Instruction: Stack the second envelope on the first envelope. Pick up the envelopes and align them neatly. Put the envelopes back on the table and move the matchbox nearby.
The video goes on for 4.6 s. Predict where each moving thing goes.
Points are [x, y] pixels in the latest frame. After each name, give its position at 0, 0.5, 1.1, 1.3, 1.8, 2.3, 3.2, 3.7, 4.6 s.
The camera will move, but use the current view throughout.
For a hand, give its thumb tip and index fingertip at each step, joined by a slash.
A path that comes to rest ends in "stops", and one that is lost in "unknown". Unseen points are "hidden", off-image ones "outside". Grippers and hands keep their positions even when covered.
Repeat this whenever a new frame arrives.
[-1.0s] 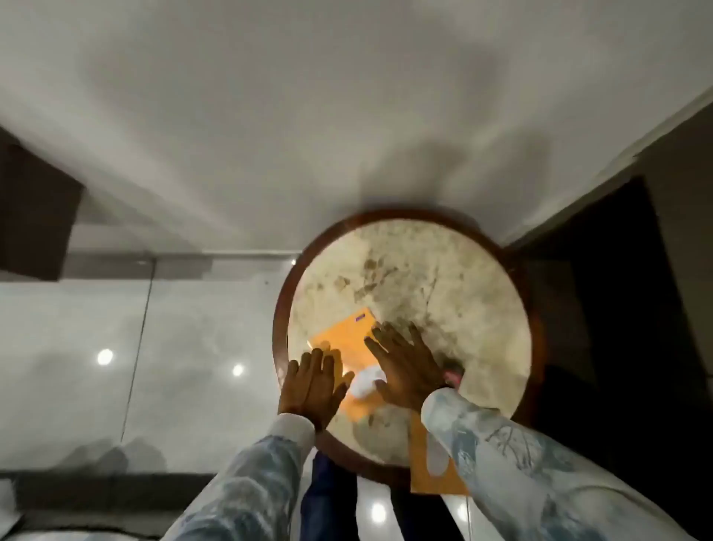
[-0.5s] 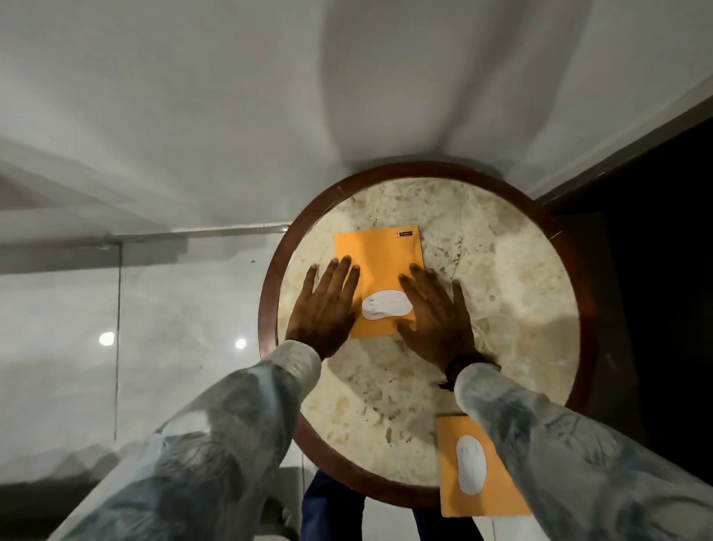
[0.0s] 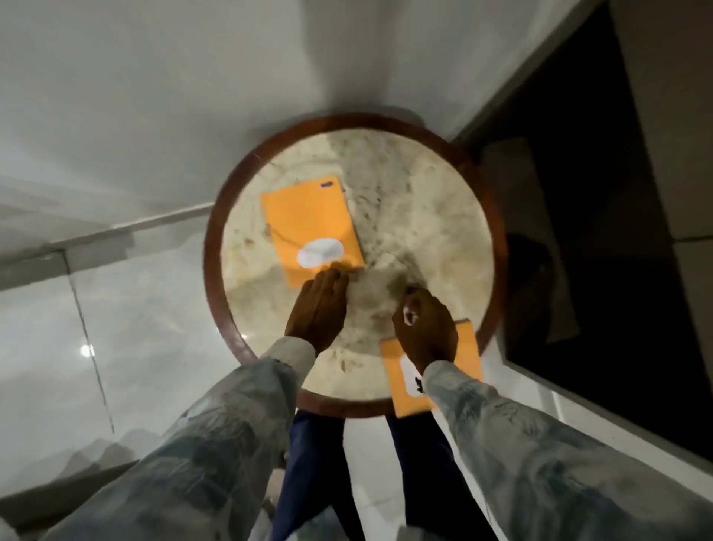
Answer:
orange envelope with white label: [313, 231] [313, 231] [313, 231] [316, 223] [324, 201] [316, 205] hidden hidden hidden
orange envelope with white label: [435, 367] [440, 372] [328, 244] [312, 233] [325, 209] [316, 211] [317, 219] stops
small red and black matchbox: [412, 310] [412, 310] [412, 310] [412, 310] [412, 310] [413, 307] [414, 301] [411, 236] [395, 204]
left hand: [338, 299]/[341, 276] [416, 365]/[406, 335] [315, 267]/[289, 271] [300, 251]/[273, 248] [298, 225]/[282, 212] [299, 229]/[274, 210] [343, 221]/[317, 192] [345, 228]/[319, 199] [346, 228]/[319, 197]
right hand: [397, 314]/[407, 307] [447, 388]/[449, 404] [350, 243]/[361, 230] [336, 233]/[349, 222] [333, 186]/[343, 170] [337, 209]/[351, 183] [402, 283]/[429, 269] [400, 244]/[422, 227] [393, 205]/[418, 184]

